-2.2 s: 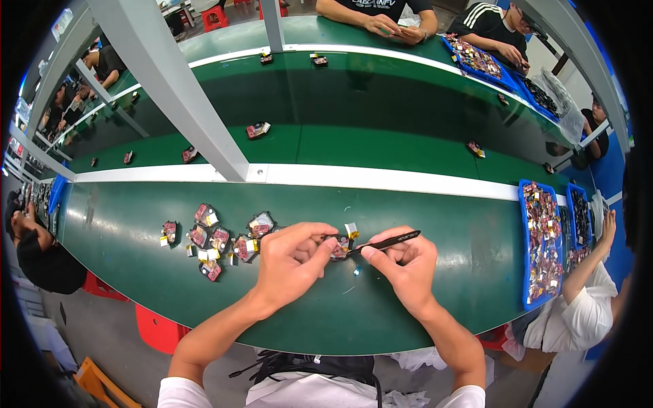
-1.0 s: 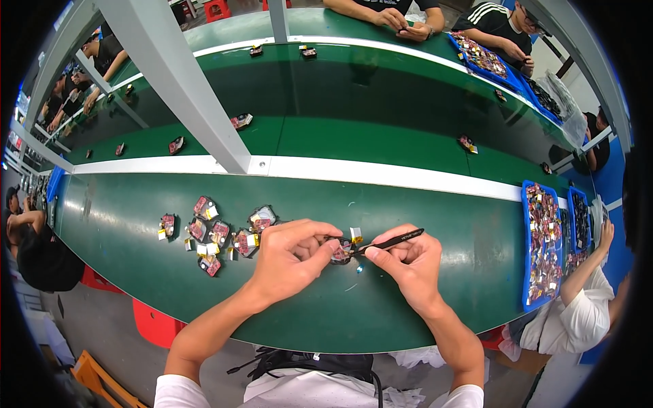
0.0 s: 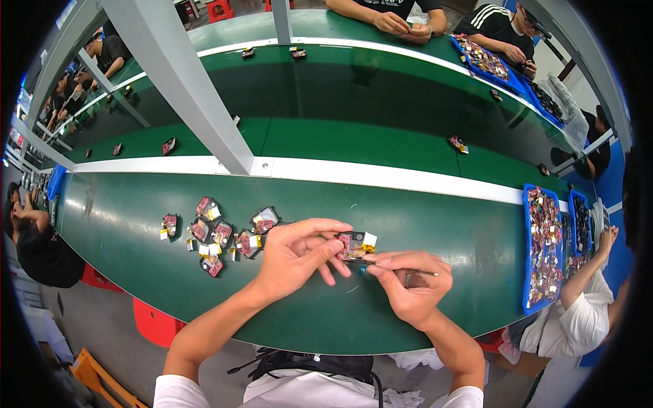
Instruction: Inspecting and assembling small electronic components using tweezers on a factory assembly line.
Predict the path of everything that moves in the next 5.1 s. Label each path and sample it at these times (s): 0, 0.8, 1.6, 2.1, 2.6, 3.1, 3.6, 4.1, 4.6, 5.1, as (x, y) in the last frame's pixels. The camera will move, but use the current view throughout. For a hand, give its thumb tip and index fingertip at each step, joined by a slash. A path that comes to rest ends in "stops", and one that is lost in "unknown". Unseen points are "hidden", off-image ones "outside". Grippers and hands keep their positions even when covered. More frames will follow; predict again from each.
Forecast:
black tweezers: (398, 266) (390, 269) (405, 244) (398, 246) (398, 247) (387, 249) (393, 245) (396, 262) (391, 262) (388, 263)
small circuit module with battery: (353, 245) (350, 245) (324, 134) (311, 135) stops
small circuit module with battery: hidden hidden (288, 239) (294, 241) (338, 243) (341, 246) (346, 250) stops
left hand: (339, 245)/(348, 227) (342, 248)/(347, 230) (318, 136)/(308, 126) (290, 230)/(286, 216) (330, 235)/(334, 227) (334, 242)/(336, 233) (337, 247)/(340, 234) (338, 243)/(347, 235) (340, 246)/(347, 232) (338, 248)/(343, 229)
right hand: (374, 265)/(383, 264) (370, 269)/(378, 265) (387, 240)/(397, 238) (380, 245)/(390, 239) (380, 253)/(389, 242) (372, 253)/(381, 243) (375, 251)/(381, 243) (372, 262)/(380, 257) stops

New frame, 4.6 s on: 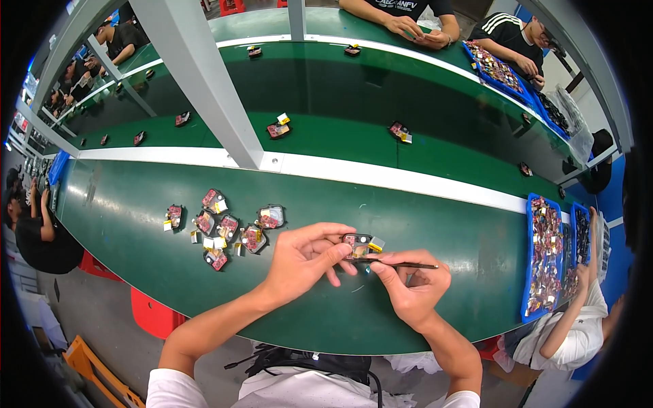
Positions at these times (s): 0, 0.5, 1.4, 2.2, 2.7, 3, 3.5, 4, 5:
black tweezers: (396, 263) (393, 263) (388, 288) (388, 286) (383, 290) (378, 288) (391, 261) (389, 261) (396, 244)
small circuit module with battery: (358, 246) (356, 246) (356, 252) (362, 251) (364, 256) (368, 260) (296, 107) (290, 107) (266, 105)
small circuit module with battery: (400, 132) (400, 132) (400, 132) (400, 132) (400, 132) (400, 132) (400, 132) (340, 122) (356, 239)
left hand: (346, 245)/(354, 231) (345, 246)/(350, 228) (349, 248)/(348, 236) (351, 246)/(345, 233) (347, 245)/(344, 235) (346, 243)/(342, 233) (297, 106)/(289, 106) (315, 115)/(313, 111) (347, 241)/(349, 227)
right hand: (375, 264)/(385, 259) (374, 264)/(385, 257) (372, 275)/(368, 277) (371, 272)/(366, 273) (369, 273)/(365, 276) (366, 272)/(362, 273) (378, 252)/(385, 253) (375, 256)/(382, 255) (378, 249)/(386, 239)

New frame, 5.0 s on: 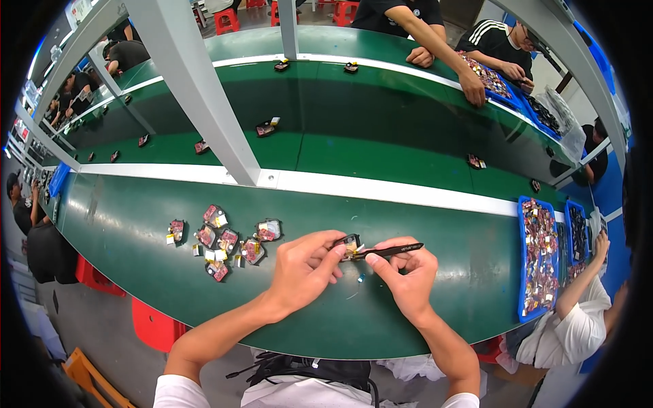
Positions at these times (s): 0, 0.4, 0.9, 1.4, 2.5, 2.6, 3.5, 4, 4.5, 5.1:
black tweezers: (388, 251) (390, 251) (392, 249) (393, 252) (387, 265) (387, 266) (384, 286) (386, 263) (364, 271) (370, 261)
small circuit module with battery: (348, 246) (353, 248) (355, 249) (355, 251) (348, 248) (348, 248) (348, 253) (323, 142) (271, 132) (271, 132)
small circuit module with battery: (475, 161) (475, 161) (475, 161) (475, 161) (475, 161) (475, 161) (475, 161) (475, 161) (475, 161) (417, 166)
left hand: (341, 250)/(343, 237) (343, 251)/(346, 237) (344, 252)/(350, 238) (344, 249)/(352, 239) (339, 249)/(348, 234) (339, 249)/(347, 234) (344, 254)/(348, 239) (322, 139)/(320, 135) (396, 132)/(393, 132) (384, 153)/(377, 153)
right hand: (371, 256)/(379, 247) (372, 257)/(377, 249) (373, 255)/(378, 247) (374, 258)/(380, 251) (370, 266)/(377, 260) (369, 266)/(377, 261) (367, 274)/(366, 275) (373, 256)/(379, 255) (355, 268)/(360, 265) (356, 261)/(361, 256)

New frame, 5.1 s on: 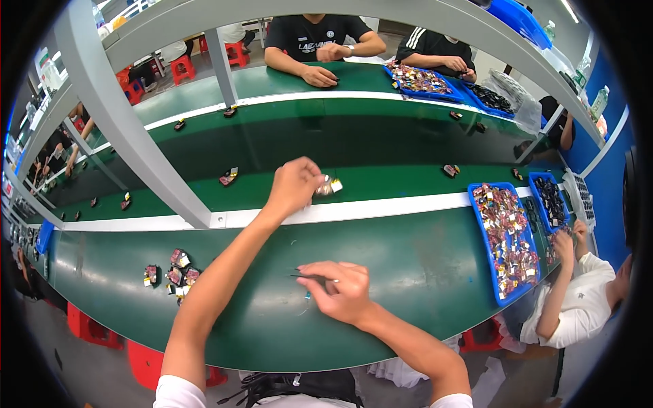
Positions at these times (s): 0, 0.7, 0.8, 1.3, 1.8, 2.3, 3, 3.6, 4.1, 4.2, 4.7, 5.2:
black tweezers: (316, 277) (337, 266) (337, 269) (334, 269) (333, 269) (335, 269) (335, 267) (336, 264) (337, 264) (337, 265) (336, 278) (338, 278)
small circuit module with battery: (326, 186) (278, 263) (282, 267) (284, 267) (279, 263) (279, 263) (279, 264) (278, 263) (283, 264) (287, 267) stops
left hand: (322, 178)/(316, 179) (292, 264)/(290, 255) (296, 267)/(295, 258) (299, 268)/(300, 260) (295, 265)/(295, 256) (293, 266)/(294, 256) (294, 268)/(295, 257) (296, 271)/(293, 258) (294, 269)/(297, 258) (295, 269)/(302, 260) (295, 269)/(303, 262) (299, 273)/(305, 258)
right hand: (304, 279)/(307, 274) (323, 273)/(329, 264) (323, 276)/(330, 266) (323, 276)/(329, 265) (322, 276)/(328, 265) (322, 274)/(329, 265) (321, 276)/(327, 266) (324, 273)/(327, 264) (324, 273)/(327, 264) (324, 273)/(327, 264) (321, 279)/(327, 274) (320, 280)/(326, 277)

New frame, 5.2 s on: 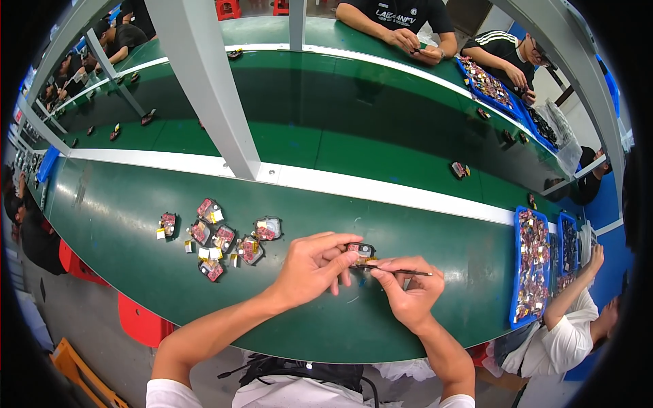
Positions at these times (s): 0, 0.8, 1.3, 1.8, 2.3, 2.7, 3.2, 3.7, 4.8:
black tweezers: (396, 270) (397, 279) (392, 274) (396, 286) (379, 298) (393, 260) (377, 261) (397, 246) (391, 256)
small circuit module with battery: (361, 255) (362, 257) (361, 256) (361, 255) (353, 258) (317, 127) (291, 125) stops
small circuit module with battery: (459, 170) (459, 170) (459, 170) (459, 170) (459, 170) (459, 170) (442, 166) (397, 225) (350, 262)
right hand: (375, 268)/(385, 266) (375, 275)/(382, 274) (373, 272)/(383, 268) (374, 277)/(375, 275) (368, 283)/(361, 282) (378, 254)/(387, 251) (368, 256)/(376, 255) (379, 251)/(386, 244) (370, 262)/(377, 254)

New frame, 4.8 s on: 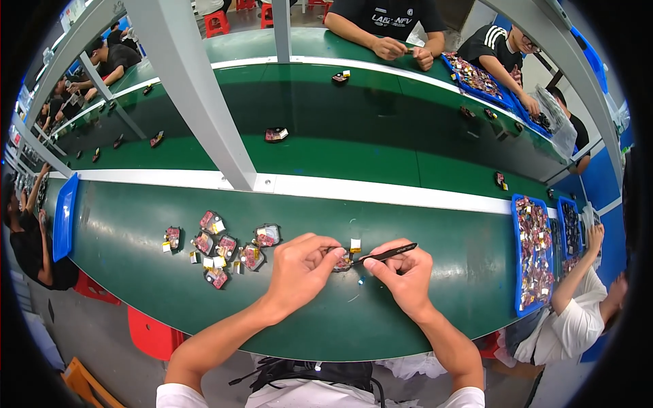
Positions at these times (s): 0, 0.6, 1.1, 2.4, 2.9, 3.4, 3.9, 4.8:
black tweezers: (388, 253) (388, 253) (392, 253) (391, 270) (386, 277) (385, 284) (395, 258) (396, 246)
small circuit module with battery: (343, 259) (344, 260) (355, 257) (354, 260) (352, 260) (357, 256) (319, 158) (319, 158)
small circuit module with battery: (267, 236) (267, 236) (267, 236) (267, 236) (267, 236) (267, 236) (267, 236) (323, 228)
left hand: (338, 252)/(337, 248) (337, 253)/(337, 246) (341, 257)/(348, 245) (340, 256)/(348, 248) (340, 255)/(348, 246) (352, 247)/(351, 237) (312, 163)/(297, 143) (329, 224)/(324, 211)
right hand: (368, 261)/(374, 252) (370, 260)/(375, 252) (378, 260)/(381, 249) (370, 274)/(379, 268) (367, 278)/(373, 274) (371, 272)/(368, 272) (379, 254)/(387, 250) (380, 253)/(387, 245)

